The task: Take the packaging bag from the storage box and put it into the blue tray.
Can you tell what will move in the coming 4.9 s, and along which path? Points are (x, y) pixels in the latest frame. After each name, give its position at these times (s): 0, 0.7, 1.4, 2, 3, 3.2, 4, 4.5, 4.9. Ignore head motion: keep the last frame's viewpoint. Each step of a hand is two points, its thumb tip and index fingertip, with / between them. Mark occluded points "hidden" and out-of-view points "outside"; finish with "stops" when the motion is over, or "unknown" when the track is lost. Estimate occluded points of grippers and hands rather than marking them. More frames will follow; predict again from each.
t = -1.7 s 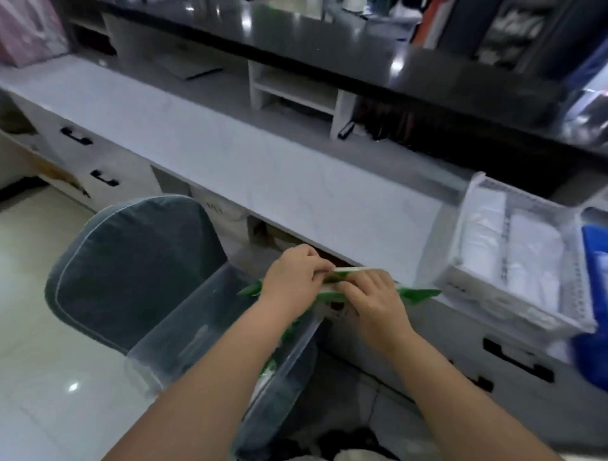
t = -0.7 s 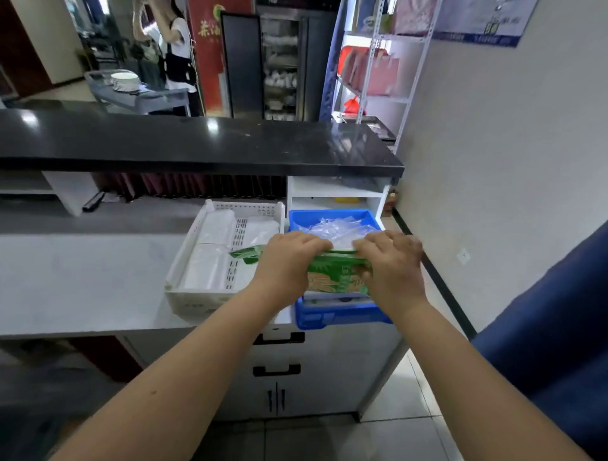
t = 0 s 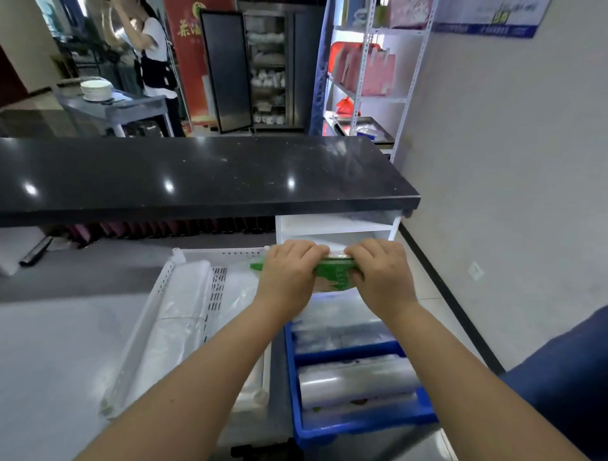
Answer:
green packs of disposable gloves: (323, 271) (318, 241) (320, 237) (317, 230) (343, 266) (338, 261) stops
loose clear plastic bags: (333, 304) (333, 304) (318, 290) (324, 280) (351, 293) (349, 291) (334, 278) (336, 283) (341, 287)
left hand: (302, 273)/(321, 255) (308, 229)/(320, 216) (315, 224)/(323, 210) (312, 217)/(317, 202) (338, 255)/(347, 242) (333, 248)/(343, 231) (317, 280)/(321, 270) (334, 291)/(331, 285) (336, 281)/(334, 279)
right hand: (363, 268)/(354, 255) (350, 277)/(344, 266) (336, 288)/(313, 275) (340, 271)/(327, 269) (384, 297)/(370, 289) (379, 291)/(365, 286) (344, 285)/(333, 264) (348, 283)/(339, 281) (348, 288)/(351, 298)

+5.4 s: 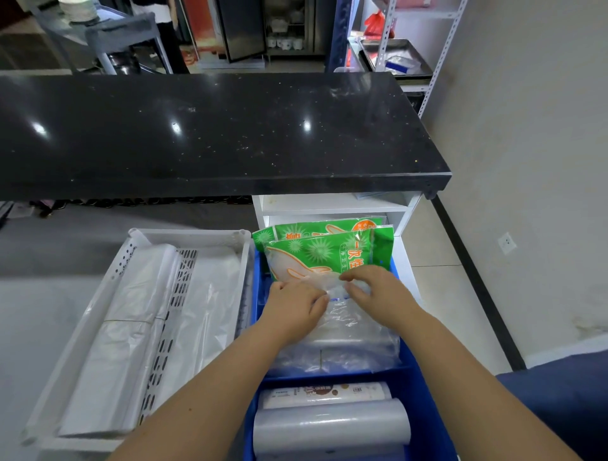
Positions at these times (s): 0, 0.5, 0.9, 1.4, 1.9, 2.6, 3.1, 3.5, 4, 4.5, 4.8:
left hand: (323, 293)/(320, 304) (314, 300)/(315, 291) (311, 297)/(314, 289) (316, 333)/(325, 311) (328, 335)/(334, 313) (321, 348)/(325, 320) (317, 355)/(319, 323) (322, 350)/(325, 323) (310, 336)/(305, 304) (127, 400)/(118, 366) outside
right hand: (346, 283)/(340, 276) (325, 305)/(334, 296) (332, 297)/(337, 290) (336, 342)/(327, 321) (338, 360)/(329, 335) (346, 346)/(337, 325) (360, 336)/(362, 321) (357, 338)/(345, 318) (323, 321)/(313, 298) (174, 387)/(154, 361) outside

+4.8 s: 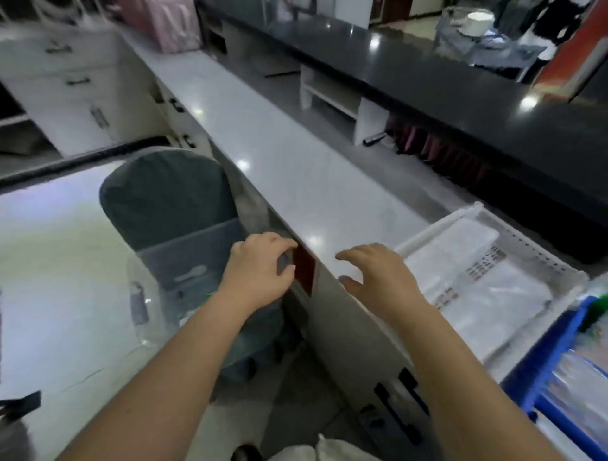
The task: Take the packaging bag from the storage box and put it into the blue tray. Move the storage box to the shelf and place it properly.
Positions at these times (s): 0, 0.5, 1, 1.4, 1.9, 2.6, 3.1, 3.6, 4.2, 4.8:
clear plastic storage box: (195, 290) (195, 290) (195, 290) (195, 290) (195, 290) (207, 275) (210, 284) (153, 343) outside hidden
left hand: (291, 265)/(295, 244) (154, 263)/(160, 246) (187, 176)/(193, 165) (202, 154)/(215, 147) (161, 195)/(180, 188) (174, 245)/(192, 227) (172, 246)/(198, 234) (128, 264)/(179, 245) (96, 381)/(170, 427) unknown
right hand: (339, 274)/(336, 254) (179, 267)/(178, 250) (208, 188)/(210, 174) (210, 173)/(218, 163) (168, 225)/(184, 213) (189, 312)/(216, 301) (188, 331)/(218, 321) (77, 428)/(101, 449) unknown

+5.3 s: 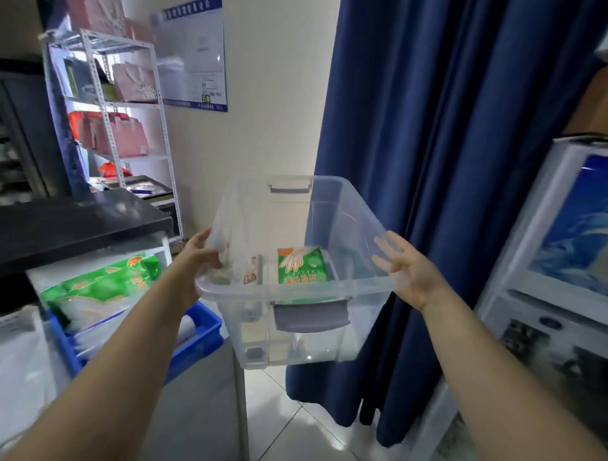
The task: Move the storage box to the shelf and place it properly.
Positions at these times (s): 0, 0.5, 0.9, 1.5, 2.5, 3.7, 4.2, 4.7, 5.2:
clear plastic storage box: (299, 271) (285, 243) (258, 224) (220, 203) (112, 187) (15, 174) (32, 170) (38, 178) (50, 195)
left hand: (222, 270)/(223, 232) (250, 234)/(240, 216) (234, 222)/(224, 211) (197, 204)/(186, 193) (95, 184)/(79, 183) outside outside/(1, 160) (5, 169)/(20, 167) (29, 187)/(44, 184)
right hand: (388, 266)/(389, 236) (338, 220)/(333, 207) (300, 206)/(287, 195) (254, 187)/(242, 182) (140, 174)/(131, 167) (45, 169)/(44, 164) (49, 168)/(54, 162) (29, 175)/(45, 170) (33, 195)/(52, 195)

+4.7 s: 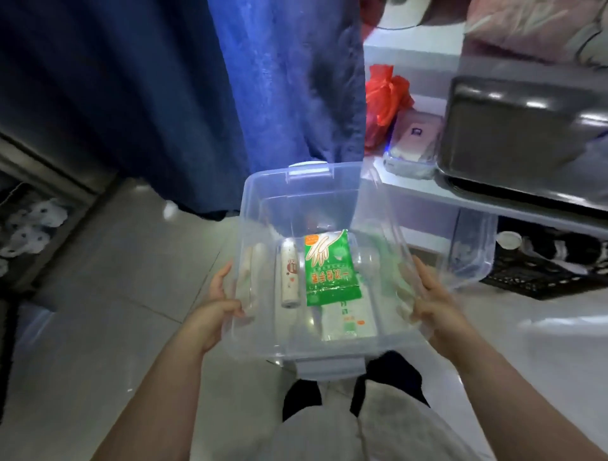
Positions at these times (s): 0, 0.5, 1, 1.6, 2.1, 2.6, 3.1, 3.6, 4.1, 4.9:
clear plastic storage box: (325, 268) (371, 286) (376, 240) (374, 227) (373, 219) (379, 218) stops
clear plastic box lid: (470, 247) (470, 247) (470, 247) (470, 247) (470, 247) (470, 247) (470, 247) (447, 249) (435, 249) (416, 233)
left hand: (239, 319)/(236, 264) (303, 300)/(310, 261) (318, 250)/(327, 218) (324, 239)/(322, 229) (327, 226)/(324, 215) (448, 227)/(449, 227) (489, 257)/(484, 233) (460, 254)/(475, 231) (421, 245)/(430, 224) (364, 238)/(363, 222)
right hand: (413, 321)/(405, 257) (443, 357)/(449, 309) (421, 291)/(432, 257) (409, 261)/(416, 257) (409, 260)/(419, 264) (476, 305)/(471, 301) (459, 293)/(455, 292) (440, 281)/(442, 278) (444, 297)/(450, 286) (447, 279)/(464, 266)

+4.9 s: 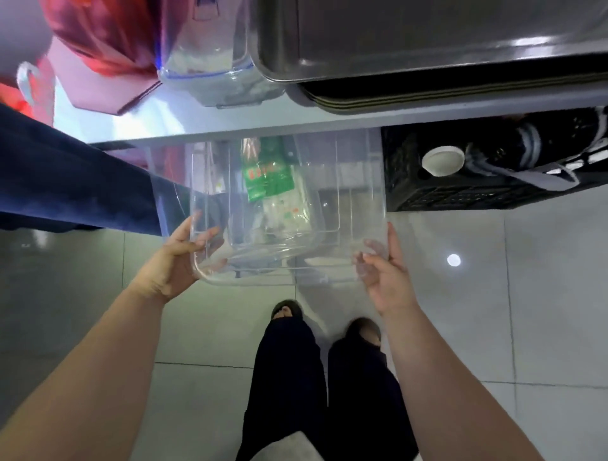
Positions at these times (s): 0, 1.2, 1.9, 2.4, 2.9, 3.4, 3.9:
clear plastic storage box: (242, 200) (242, 200) (238, 197) (234, 178) stops
clear plastic box lid: (290, 204) (230, 199) (232, 192) (230, 174) stops
left hand: (207, 246)/(206, 211) (168, 253)/(181, 257) (169, 248)/(176, 242) (162, 202)/(175, 205) (208, 218)/(206, 197) (222, 226)/(215, 205) (220, 226)/(213, 208)
right hand: (361, 258)/(383, 225) (315, 224)/(315, 215) (306, 237)/(307, 228) (303, 194)/(304, 199) (249, 212)/(256, 216) (246, 227)/(246, 223) (244, 222)/(241, 182)

